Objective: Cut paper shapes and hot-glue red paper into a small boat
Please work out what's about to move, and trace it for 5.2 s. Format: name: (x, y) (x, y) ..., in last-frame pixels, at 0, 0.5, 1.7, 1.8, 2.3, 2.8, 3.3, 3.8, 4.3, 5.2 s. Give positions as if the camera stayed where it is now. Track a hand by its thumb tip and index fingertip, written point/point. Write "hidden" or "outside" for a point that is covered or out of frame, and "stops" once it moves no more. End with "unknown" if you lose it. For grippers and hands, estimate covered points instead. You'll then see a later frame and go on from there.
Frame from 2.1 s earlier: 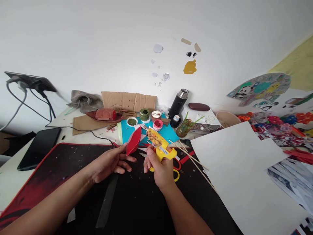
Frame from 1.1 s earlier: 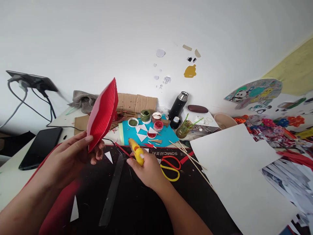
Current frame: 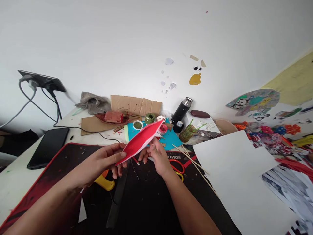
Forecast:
red paper boat: (141, 140) (157, 142) (155, 144) stops
left hand: (131, 152)/(128, 158) (139, 151)/(133, 137) (131, 153)/(130, 152) (129, 152)/(130, 152) (125, 149)/(130, 151) (127, 151)/(130, 150) (127, 152)/(130, 153) (127, 151)/(130, 154) stops
right hand: (151, 143)/(141, 140) (165, 137)/(155, 148) stops

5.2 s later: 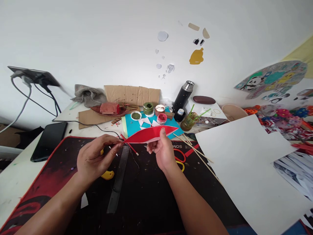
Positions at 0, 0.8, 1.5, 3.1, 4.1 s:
red paper boat: (151, 135) (150, 135) (156, 137) (146, 139) (138, 133)
left hand: (120, 142)/(121, 144) (117, 142)/(120, 144) (148, 138)/(148, 140) (134, 151)/(134, 131) (122, 133)/(125, 136)
right hand: (163, 126)/(150, 139) (163, 127)/(148, 140) (148, 136)/(143, 143) (159, 129)/(147, 145) (166, 130)/(148, 137)

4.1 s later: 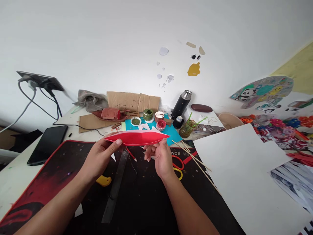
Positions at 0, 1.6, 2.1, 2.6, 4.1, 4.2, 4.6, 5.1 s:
red paper boat: (137, 138) (129, 138) (133, 144) (136, 148) (134, 140) (134, 140) (135, 142) (135, 139)
right hand: (165, 136)/(148, 143) (159, 134)/(153, 145) (151, 138)/(151, 144) (154, 138)/(150, 145) (158, 135)/(153, 144) stops

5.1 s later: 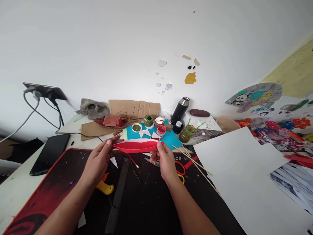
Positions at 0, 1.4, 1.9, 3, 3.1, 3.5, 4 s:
left hand: (112, 138)/(119, 137) (123, 143)/(124, 142) (127, 152)/(124, 146) (114, 139)/(123, 140) (114, 140)/(123, 140) (120, 142)/(123, 141) (117, 141)/(122, 140)
right hand: (158, 141)/(155, 150) (162, 139)/(157, 151) (159, 141)/(150, 144) (163, 138)/(158, 150) stops

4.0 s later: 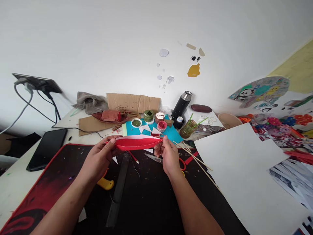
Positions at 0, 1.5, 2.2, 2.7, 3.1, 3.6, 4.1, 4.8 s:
red paper boat: (138, 143) (136, 143) (136, 143) (136, 144) (132, 140) (128, 135) (134, 138) (135, 138)
right hand: (165, 134)/(159, 146) (161, 136)/(159, 138) (161, 137)/(159, 139) (161, 136)/(159, 141) (165, 135)/(162, 139) (163, 136)/(159, 142) stops

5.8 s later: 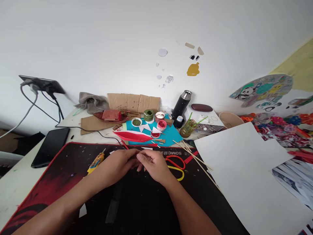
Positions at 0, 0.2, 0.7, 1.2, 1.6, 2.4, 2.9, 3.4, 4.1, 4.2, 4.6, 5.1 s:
left hand: (137, 158)/(139, 164) (133, 155)/(132, 161) (131, 138)/(122, 148) (110, 128)/(103, 145) (140, 157)/(139, 161) (140, 153)/(138, 158) (142, 152)/(137, 160) (132, 114)/(132, 112) (137, 118)/(137, 113) stops
right hand: (136, 154)/(133, 161) (134, 156)/(130, 157) (143, 147)/(138, 150) (154, 139)/(157, 155) (134, 157)/(139, 164) (138, 152)/(140, 159) (137, 153)/(139, 162) (134, 155)/(135, 164) (132, 156)/(133, 162) stops

